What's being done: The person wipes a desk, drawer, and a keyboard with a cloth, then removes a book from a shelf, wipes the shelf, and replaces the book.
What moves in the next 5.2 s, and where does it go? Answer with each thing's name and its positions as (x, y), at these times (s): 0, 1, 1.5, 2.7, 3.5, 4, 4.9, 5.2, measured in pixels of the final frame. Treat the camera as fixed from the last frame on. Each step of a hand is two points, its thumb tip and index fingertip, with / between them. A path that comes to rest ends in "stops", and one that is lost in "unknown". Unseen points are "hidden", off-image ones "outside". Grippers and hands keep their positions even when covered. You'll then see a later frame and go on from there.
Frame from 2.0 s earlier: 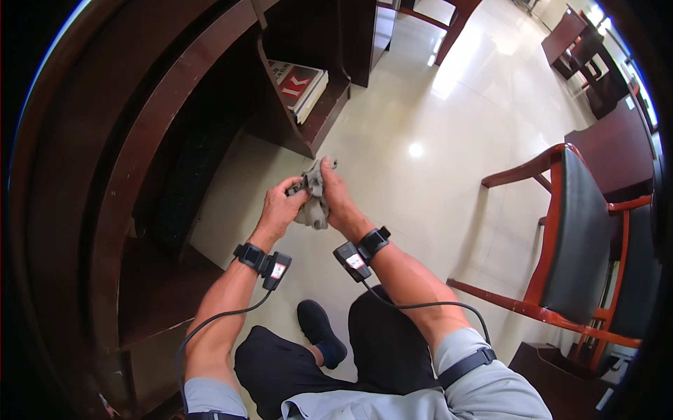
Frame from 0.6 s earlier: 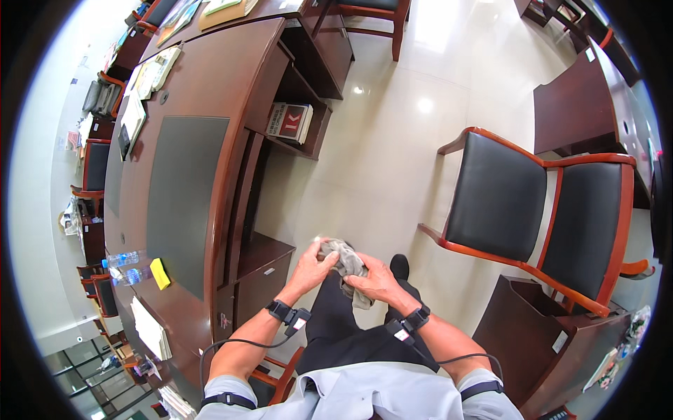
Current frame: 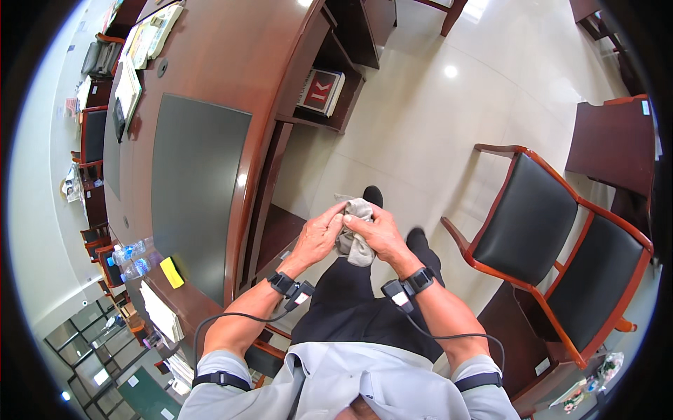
grey cloth: (356, 229) (367, 216) (371, 217) (432, 229) (414, 224) (368, 183) (335, 168) (336, 168)
wooden sliding keyboard tray: (263, 197) (274, 200) hidden (293, 210) (301, 214) (303, 215) (285, 202) (287, 205)
left hand: (343, 218)/(345, 203) (257, 233)/(264, 226) (258, 236)/(270, 226) (286, 247)/(297, 240) (301, 249)/(310, 241) (301, 250)/(307, 246) (263, 287)/(278, 280) (267, 291)/(275, 287)
right hand: (348, 217)/(347, 206) (357, 207)/(355, 201) (361, 210)/(360, 203) (427, 224)/(423, 211) (407, 221)/(402, 204) (356, 173)/(356, 164) (317, 156)/(328, 143) (321, 156)/(332, 147)

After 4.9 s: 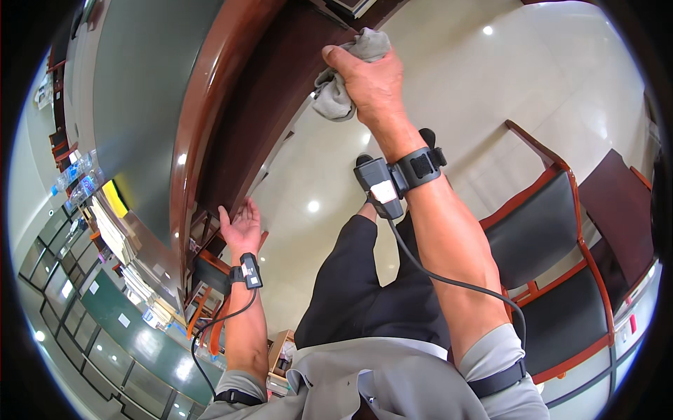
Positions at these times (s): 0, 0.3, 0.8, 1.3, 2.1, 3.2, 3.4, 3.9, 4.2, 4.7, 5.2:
grey cloth: (347, 76) (349, 76) (407, 126) (434, 152) (259, 238) (294, 101) (343, 55) (241, 201) (312, 124) (271, 244) (396, 133)
wooden sliding keyboard tray: (263, 105) (261, 114) (281, 139) (285, 158) (295, 159) (304, 169) (307, 165) (326, 134) (308, 152) stops
left hand: (218, 205)/(239, 197) (223, 209)/(233, 206) (253, 231)/(262, 226) (267, 241)/(276, 236) stops
right hand: (326, 52)/(349, 41) (333, 54)/(352, 48) (392, 94)/(416, 77) (426, 121)/(443, 102) (268, 252)/(252, 245) (294, 121)/(285, 86) (330, 58)/(336, 20) (234, 222)/(228, 209) (336, 141)/(327, 118) (286, 257)/(271, 249) (416, 158)/(391, 147)

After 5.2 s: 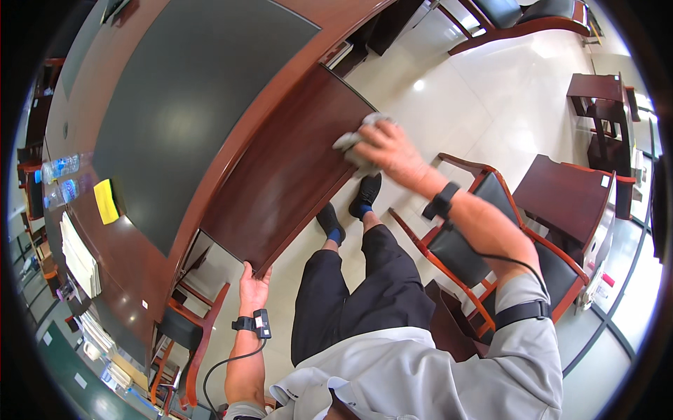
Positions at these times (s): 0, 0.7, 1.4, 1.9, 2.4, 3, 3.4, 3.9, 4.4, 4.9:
grey cloth: (360, 142) (338, 181) (300, 145) (299, 128) (269, 114) (434, 202) (459, 200) (382, 129) (346, 65) (284, 53)
wooden sliding keyboard tray: (291, 168) (293, 157) (280, 130) (275, 128) (257, 125) (259, 115) stops
left hand: (244, 260)/(255, 256) (278, 235)/(290, 234) (236, 194)/(251, 198) (224, 202)/(234, 198) (209, 185)/(216, 182) (363, 153)/(353, 144) (338, 32)/(337, 19) (326, 36)/(334, 16) (293, 69)/(295, 18) (261, 109)/(232, 54)
right hand: (374, 159)/(357, 150) (351, 182)/(345, 168) (306, 139)/(308, 124) (293, 124)/(294, 115) (281, 113)/(283, 108) (435, 202)/(437, 196) (456, 197)/(458, 190) (383, 124)/(383, 124) (345, 63)/(345, 59) (284, 61)/(278, 46)

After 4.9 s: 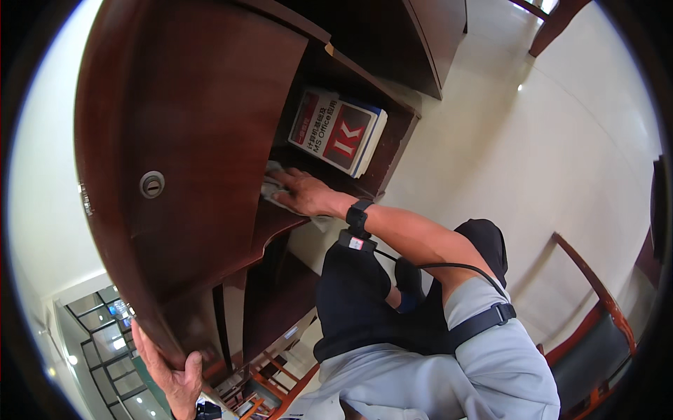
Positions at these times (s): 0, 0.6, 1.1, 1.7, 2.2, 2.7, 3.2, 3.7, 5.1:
grey cloth: (276, 185) (265, 193) (281, 167) (336, 123) (340, 161) (347, 98) (341, 78) hidden hidden
left hand: (197, 355)/(139, 326) (182, 349)/(133, 334) (174, 352)/(136, 338) (216, 354)/(164, 353) (378, 177)/(316, 140) (315, 96)/(320, 89) (294, 53)/(273, 54) (318, 75)/(311, 77) (297, 74)/(293, 75)
right hand: (275, 201)/(268, 176) (226, 185)/(220, 163) (282, 177)/(283, 159) (304, 109)/(296, 97) (346, 172)/(329, 134) unknown

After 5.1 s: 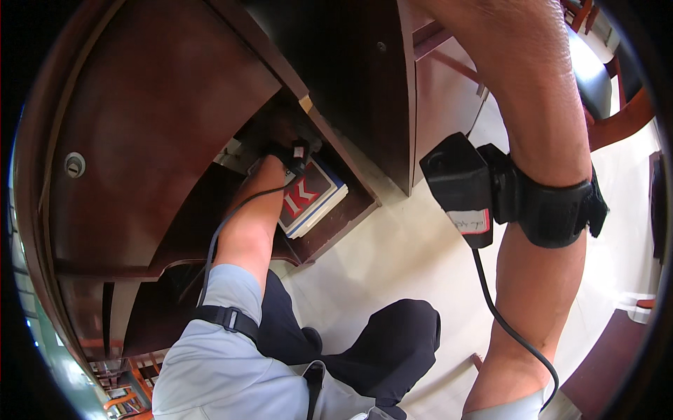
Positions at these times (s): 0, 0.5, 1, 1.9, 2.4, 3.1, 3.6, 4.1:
grey cloth: hidden (365, 193) (330, 267) (327, 170) (326, 177) (375, 243) (388, 260) (430, 304)
stack of books with red and white cover: (304, 193) (304, 193) (304, 193) (296, 183) (289, 183) (319, 234) (334, 254) (393, 285)
left hand: (289, 114)/(285, 113) (368, 175)/(370, 184) (339, 269)/(337, 266) (299, 210)/(293, 212) (280, 203)/(289, 210) (312, 257)/(321, 251) (335, 292)/(341, 279) (377, 315)/(382, 308)

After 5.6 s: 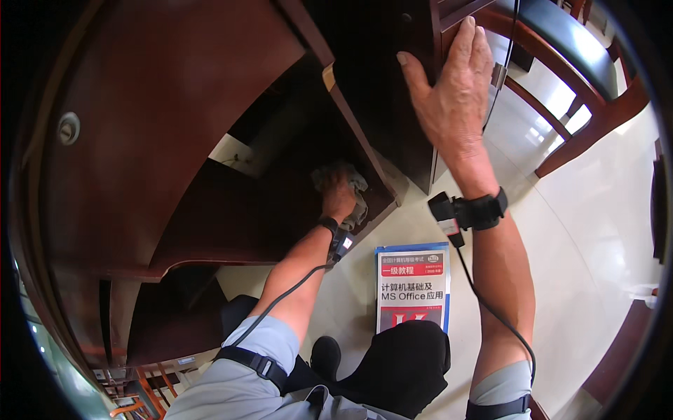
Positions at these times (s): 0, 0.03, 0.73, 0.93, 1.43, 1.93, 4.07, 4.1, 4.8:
grey cloth: (342, 184) (342, 181) (283, 171) (285, 188) (325, 232) (354, 195) (430, 244) (439, 247) (481, 302)
left hand: (351, 188)/(344, 166) (351, 185)/(345, 164) (303, 166)/(297, 154) (290, 183)/(280, 176) (334, 235)/(310, 219) (367, 193)/(357, 174) (434, 220)/(442, 221) (442, 223)/(452, 226) (390, 287)/(388, 286)
right hand: (402, 58)/(465, 18) (402, 55)/(467, 17) (405, 54)/(464, 26) (402, 56)/(467, 25) (406, 61)/(462, 24) (406, 59)/(462, 26) (414, 261)/(434, 227) (424, 261)/(443, 231) (452, 299)/(468, 283)

